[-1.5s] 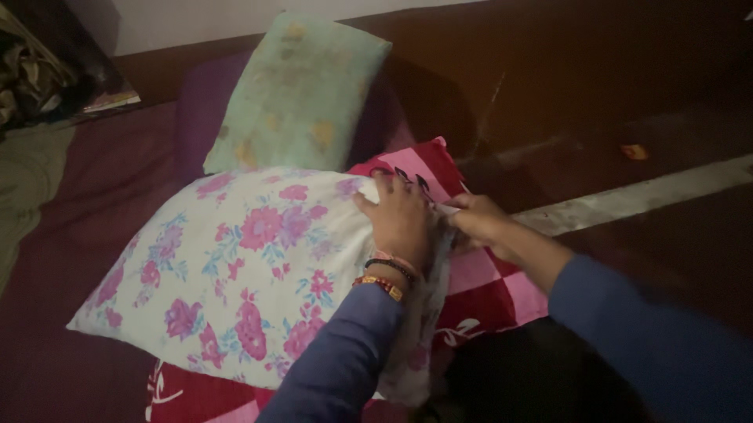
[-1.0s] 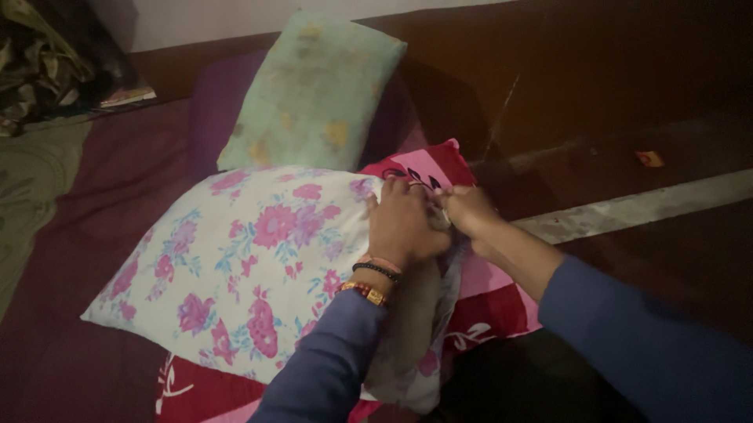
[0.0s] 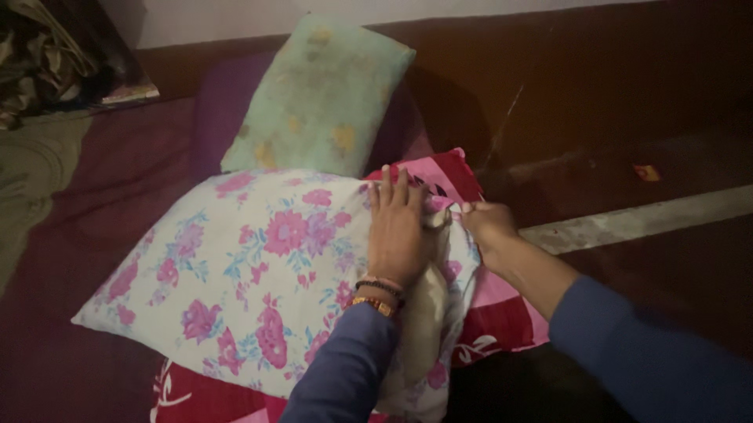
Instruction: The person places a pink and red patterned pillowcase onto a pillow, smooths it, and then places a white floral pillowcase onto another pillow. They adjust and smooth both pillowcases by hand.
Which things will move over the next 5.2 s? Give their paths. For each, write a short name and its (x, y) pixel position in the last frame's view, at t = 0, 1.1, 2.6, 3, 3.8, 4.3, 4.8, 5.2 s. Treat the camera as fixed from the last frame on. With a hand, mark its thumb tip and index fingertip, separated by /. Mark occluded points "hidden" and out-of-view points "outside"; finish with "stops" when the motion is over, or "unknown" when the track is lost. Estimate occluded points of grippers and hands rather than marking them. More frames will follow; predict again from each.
pillow in white floral pillowcase: (280, 280) (272, 281) (302, 286) (317, 282) (330, 286) (300, 258) (390, 205) (384, 199)
left hand: (443, 218)/(424, 183) (432, 223)/(417, 187) (330, 212)/(309, 192) (237, 237)/(208, 230) (192, 274)/(148, 341) (124, 218)/(51, 249) (298, 115)/(234, 110) (360, 123)/(311, 90)
right hand: (460, 206)/(455, 216) (448, 220)/(443, 211) (331, 209)/(329, 194) (287, 216)/(293, 187) (280, 214)/(323, 191) (348, 163)/(363, 154) (432, 133)/(451, 135) (372, 123)/(368, 75)

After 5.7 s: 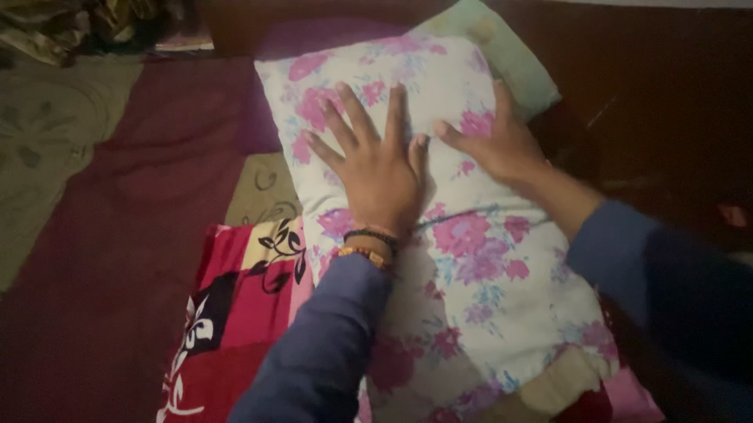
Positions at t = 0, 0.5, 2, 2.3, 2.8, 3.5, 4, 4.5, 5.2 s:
pillow in white floral pillowcase: (433, 217) (445, 223) (418, 247) (426, 244) (416, 241) (430, 240) (425, 241) (420, 238) (427, 239)
left hand: (423, 136)/(395, 83) (427, 151)/(392, 94) (411, 274)/(403, 263) (419, 273)/(419, 272) (450, 265)/(446, 262) (477, 312)/(486, 300) (570, 370)/(500, 307) (619, 338)/(601, 259) (610, 325)/(577, 304)
right hand: (440, 131)/(494, 83) (458, 145)/(512, 94) (481, 314)/(467, 256) (510, 348)/(479, 256) (522, 363)/(475, 255) (542, 367)/(495, 277) (594, 316)/(568, 267) (641, 342)/(613, 309) (667, 353)/(674, 339)

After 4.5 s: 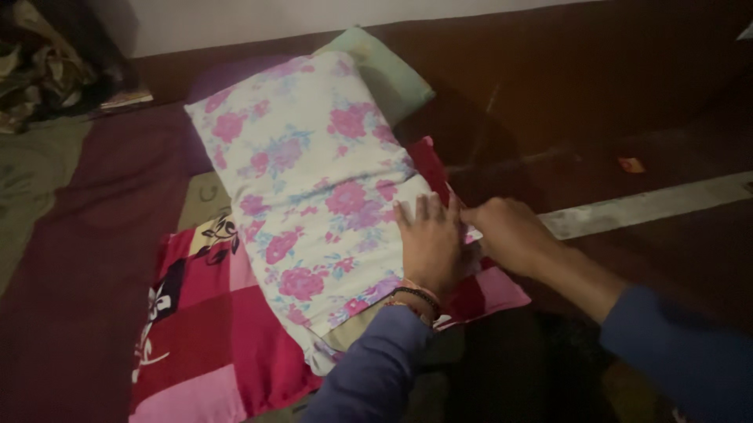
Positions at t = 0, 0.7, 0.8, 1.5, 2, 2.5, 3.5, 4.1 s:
pillow in white floral pillowcase: (324, 200) (325, 198) (330, 202) (328, 207) (335, 203) (341, 207) (338, 208) (332, 207)
left hand: (475, 246)/(452, 194) (463, 237)/(440, 227) (468, 249)/(458, 236) (416, 282)/(415, 274) (400, 267)/(388, 254) (408, 287)/(396, 272) (406, 313)/(397, 304) (428, 300)/(412, 290)
right hand: (481, 242)/(462, 225) (491, 242)/(496, 233) (502, 256)/(502, 250) (433, 284)/(417, 249) (414, 258)/(399, 254) (408, 283)/(410, 281) (430, 294)/(430, 295) (468, 279)/(451, 274)

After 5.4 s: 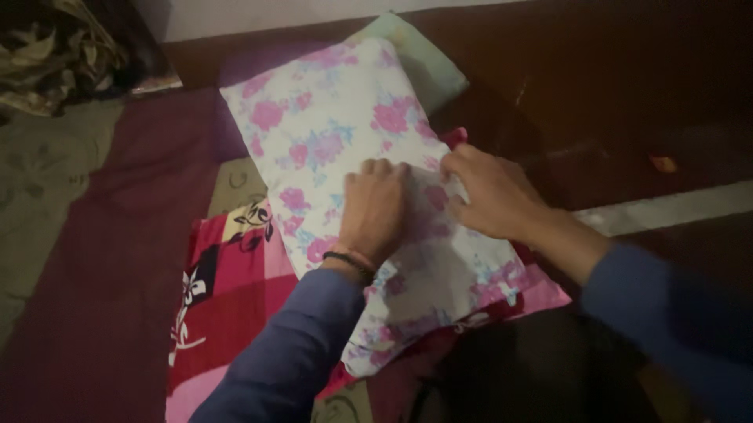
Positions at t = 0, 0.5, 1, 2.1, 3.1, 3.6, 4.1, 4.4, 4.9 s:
pillow in white floral pillowcase: (367, 200) (363, 183) (370, 195) (375, 193) (395, 193) (389, 175) stops
left hand: (412, 195)/(405, 176) (365, 170)/(351, 139) (370, 171)/(339, 131) (339, 132)/(274, 96) (319, 107)/(278, 94) (351, 87)/(334, 58) (352, 89)/(335, 60) (352, 90)/(333, 59) (353, 96)/(331, 63)
right hand: (453, 201)/(446, 177) (371, 197)/(365, 154) (416, 173)/(430, 132) (368, 147)/(401, 65) (426, 127)/(448, 97) (371, 112)/(384, 59) (370, 117)/(372, 64) (378, 119)/(397, 66) (375, 151)/(389, 93)

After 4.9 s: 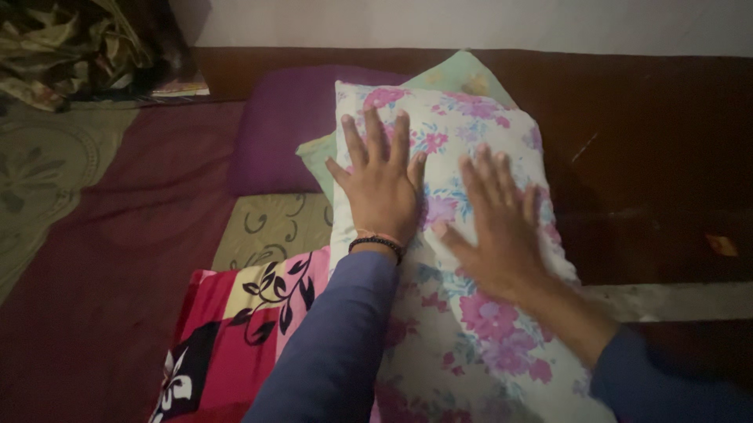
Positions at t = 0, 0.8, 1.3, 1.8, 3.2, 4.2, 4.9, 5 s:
pillow in white floral pillowcase: (456, 264) (444, 267) (453, 280) (451, 276) (444, 289) (438, 287) (438, 263) (436, 260)
left hand: (423, 157)/(402, 114) (408, 212)/(388, 209) (398, 284)/(396, 272) (420, 269)/(396, 261) (395, 323)/(391, 318) (452, 332)/(441, 322) (504, 330)/(507, 316) (504, 320)/(501, 316)
right hand: (443, 230)/(471, 160) (464, 270)/(466, 228) (475, 293)/(473, 280) (473, 282)/(470, 280) (460, 337)/(464, 335) (518, 351)/(529, 348) (550, 345)/(543, 327) (560, 352)/(551, 333)

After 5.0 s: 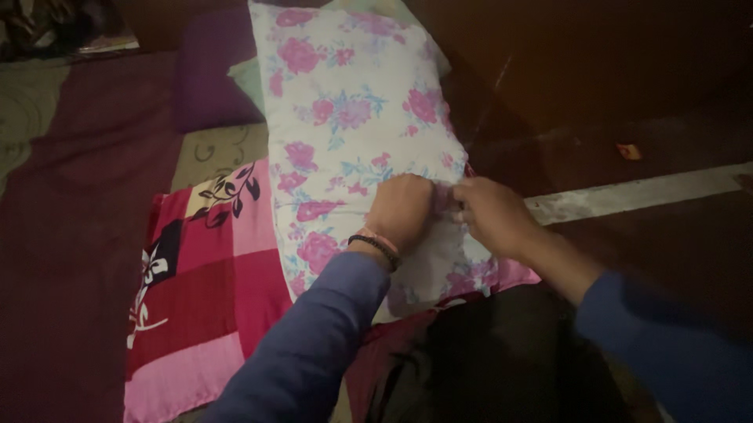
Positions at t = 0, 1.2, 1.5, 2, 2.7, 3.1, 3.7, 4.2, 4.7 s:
pillow in white floral pillowcase: (367, 162) (366, 168) (374, 165) (369, 170) (374, 165) (379, 177) stops
left hand: (426, 202)/(424, 201) (464, 251)/(460, 225) (472, 235)/(457, 217) (460, 219)/(455, 213) (455, 253)/(443, 241) (398, 286)/(384, 282) (390, 266)/(376, 253) (385, 310)/(395, 276) (412, 322)/(385, 305)
right hand: (468, 219)/(461, 205) (482, 225)/(477, 230) (493, 251)/(490, 205) (492, 229)/(482, 218) (492, 264)/(483, 240) (420, 288)/(406, 266) (411, 263)/(383, 254) (422, 310)/(422, 282) (432, 324)/(432, 303)

